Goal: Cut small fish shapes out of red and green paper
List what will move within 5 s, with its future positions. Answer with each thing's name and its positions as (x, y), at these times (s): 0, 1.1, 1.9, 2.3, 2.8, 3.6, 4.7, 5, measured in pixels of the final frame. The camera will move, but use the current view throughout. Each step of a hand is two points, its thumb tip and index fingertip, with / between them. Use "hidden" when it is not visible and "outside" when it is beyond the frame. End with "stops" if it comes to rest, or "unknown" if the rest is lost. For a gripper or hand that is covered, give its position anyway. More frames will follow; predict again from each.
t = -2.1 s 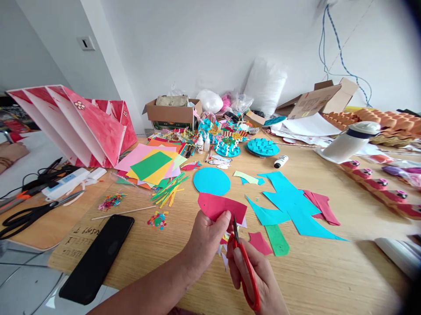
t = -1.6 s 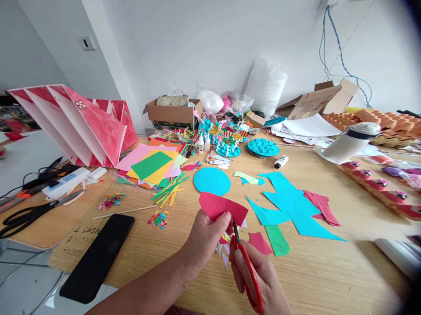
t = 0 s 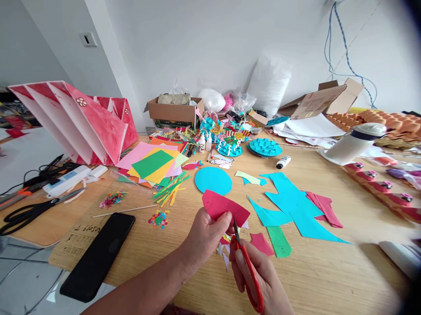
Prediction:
red-handled scissors: (247, 267) (249, 269) (248, 270) (248, 269) (248, 269) (255, 277) (255, 273) (253, 272)
red paper piece with a curved edge: (226, 207) (228, 210) (225, 210) (226, 212) (225, 213) (219, 227) (223, 240) (226, 241)
left hand: (234, 213)/(236, 223) (234, 216)/(236, 229) (229, 216)/(228, 224) (231, 219)/(230, 224) (228, 214)/(227, 223) (219, 210)/(223, 208) (237, 226)/(230, 232) (239, 226)/(236, 232)
right hand: (234, 248)/(235, 272) (235, 248)/(241, 275) (234, 251)/(237, 274) (233, 250)/(238, 276) (230, 250)/(237, 275) (235, 260)/(248, 284) (245, 256)/(241, 278) (244, 253)/(239, 275)

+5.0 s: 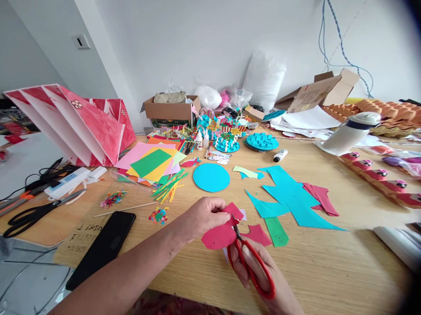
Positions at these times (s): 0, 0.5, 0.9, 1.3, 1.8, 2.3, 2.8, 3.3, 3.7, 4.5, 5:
red-handled scissors: (249, 260) (251, 261) (251, 263) (251, 263) (251, 266) (252, 267) (253, 267) (253, 266) (255, 268) (254, 268) (255, 272)
red paper piece with a curved edge: (222, 231) (222, 230) (224, 230) (225, 232) (223, 235) (223, 237) (225, 237) (226, 237) (227, 238) stops
left hand: (234, 217)/(231, 222) (235, 217)/(234, 221) (236, 216)/(233, 221) (239, 216)/(237, 220) (234, 221)/(230, 224) (236, 222)/(233, 226) (240, 220)/(234, 226) (243, 222)/(235, 226) (242, 224)/(238, 228) (242, 224)/(238, 229) (242, 227)/(233, 232)
right hand: (240, 242)/(236, 263) (240, 246)/(239, 268) (239, 244)/(236, 264) (238, 245)/(240, 268) (238, 248)/(234, 267) (238, 248)/(242, 273) (240, 249)/(241, 274) (238, 248)/(242, 272) (239, 249)/(242, 271) (239, 249)/(246, 275) (240, 251)/(244, 275)

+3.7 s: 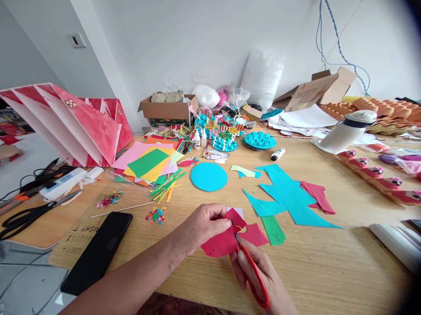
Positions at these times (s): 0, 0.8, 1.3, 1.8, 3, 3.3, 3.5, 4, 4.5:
red-handled scissors: (250, 267) (249, 267) (250, 271) (250, 275) (242, 218) (252, 208) (256, 206) (243, 209) (226, 239)
red paper piece with a curved edge: (222, 238) (222, 238) (221, 240) (218, 246) (210, 234) (214, 213) (216, 198) (203, 193) (197, 185)
left hand: (237, 224)/(233, 227) (237, 224)/(233, 229) (237, 226)/(228, 231) (238, 235)/(231, 238) (225, 232)/(221, 223) (213, 207)/(213, 200) (197, 194)/(214, 200) (216, 202)/(211, 210) (207, 196)/(204, 207)
right hand: (234, 248)/(238, 270) (235, 249)/(241, 274) (236, 250)/(240, 274) (237, 257)/(240, 281) (221, 225)/(227, 220) (229, 210)/(236, 209) (236, 201)/(244, 200) (223, 204)/(229, 203) (219, 224)/(217, 237)

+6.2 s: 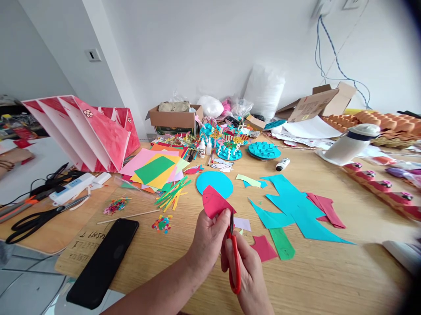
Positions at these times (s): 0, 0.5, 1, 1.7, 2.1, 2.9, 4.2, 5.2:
red-handled scissors: (234, 255) (234, 257) (238, 260) (241, 263) (243, 264) (244, 267) (245, 270) (243, 271)
red paper piece with a curved edge: (216, 201) (216, 202) (218, 200) (222, 199) (222, 201) (224, 202) stops
left hand: (227, 209)/(226, 221) (227, 210)/(226, 221) (229, 209)/(227, 223) (230, 209)/(230, 221) (232, 214)/(231, 222) (233, 216)/(234, 222) (231, 217)/(234, 224) (227, 218)/(229, 226)
right hand: (227, 239)/(226, 258) (227, 240)/(227, 261) (232, 239)/(231, 263) (234, 245)/(237, 269) (234, 245)/(237, 270) (231, 245)/(232, 266) (233, 250)/(235, 274) (230, 252)/(233, 274)

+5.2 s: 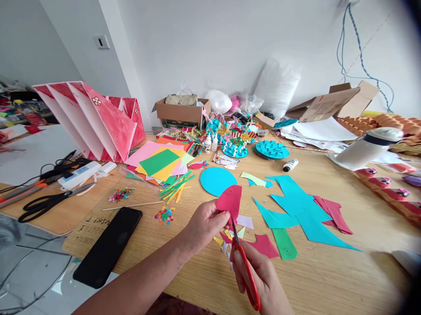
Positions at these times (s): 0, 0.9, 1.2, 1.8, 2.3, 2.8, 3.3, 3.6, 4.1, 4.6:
red-handled scissors: (245, 267) (246, 268) (248, 270) (249, 271) (249, 271) (249, 270) (252, 275) (251, 274) (246, 273) (245, 270)
red paper piece with a curved edge: (230, 201) (231, 203) (234, 206) (235, 208) (234, 208) (234, 208) (230, 212) (232, 214) (233, 216) (232, 218)
left hand: (232, 214)/(234, 222) (232, 215)/(232, 223) (231, 219)/(232, 226) (234, 221)/(234, 229) (233, 218)/(233, 225) (232, 218)/(232, 226) (237, 220)/(235, 221) (240, 220)/(236, 220) (243, 223)/(241, 217) (244, 223)/(240, 224)
right hand: (233, 247)/(234, 268) (235, 249)/(239, 274) (236, 249)/(238, 272) (236, 252)/(238, 275) (236, 254)/(240, 278) (236, 255)/(240, 279) (234, 259)/(247, 281) (239, 257)/(240, 279) (240, 254)/(230, 267) (240, 251)/(231, 266)

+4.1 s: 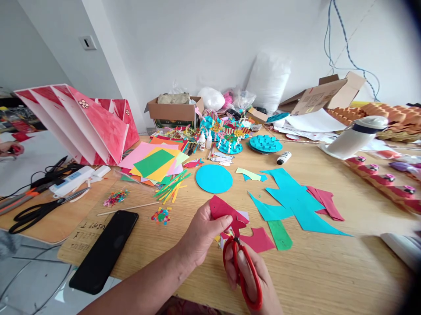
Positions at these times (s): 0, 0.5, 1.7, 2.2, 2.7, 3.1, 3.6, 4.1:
left hand: (236, 218)/(234, 213) (237, 218)/(234, 219) (241, 221)/(241, 225) (240, 222)/(239, 223) (240, 222)/(240, 222) (240, 221)/(239, 221) (239, 225)/(237, 228) (239, 225)/(236, 228)
right hand: (234, 248)/(226, 262) (235, 246)/(227, 261) (236, 249)/(231, 265) (238, 250)/(233, 268) (238, 251)/(235, 269) (237, 252)/(236, 272) (236, 251)/(234, 269) (236, 253)/(237, 273)

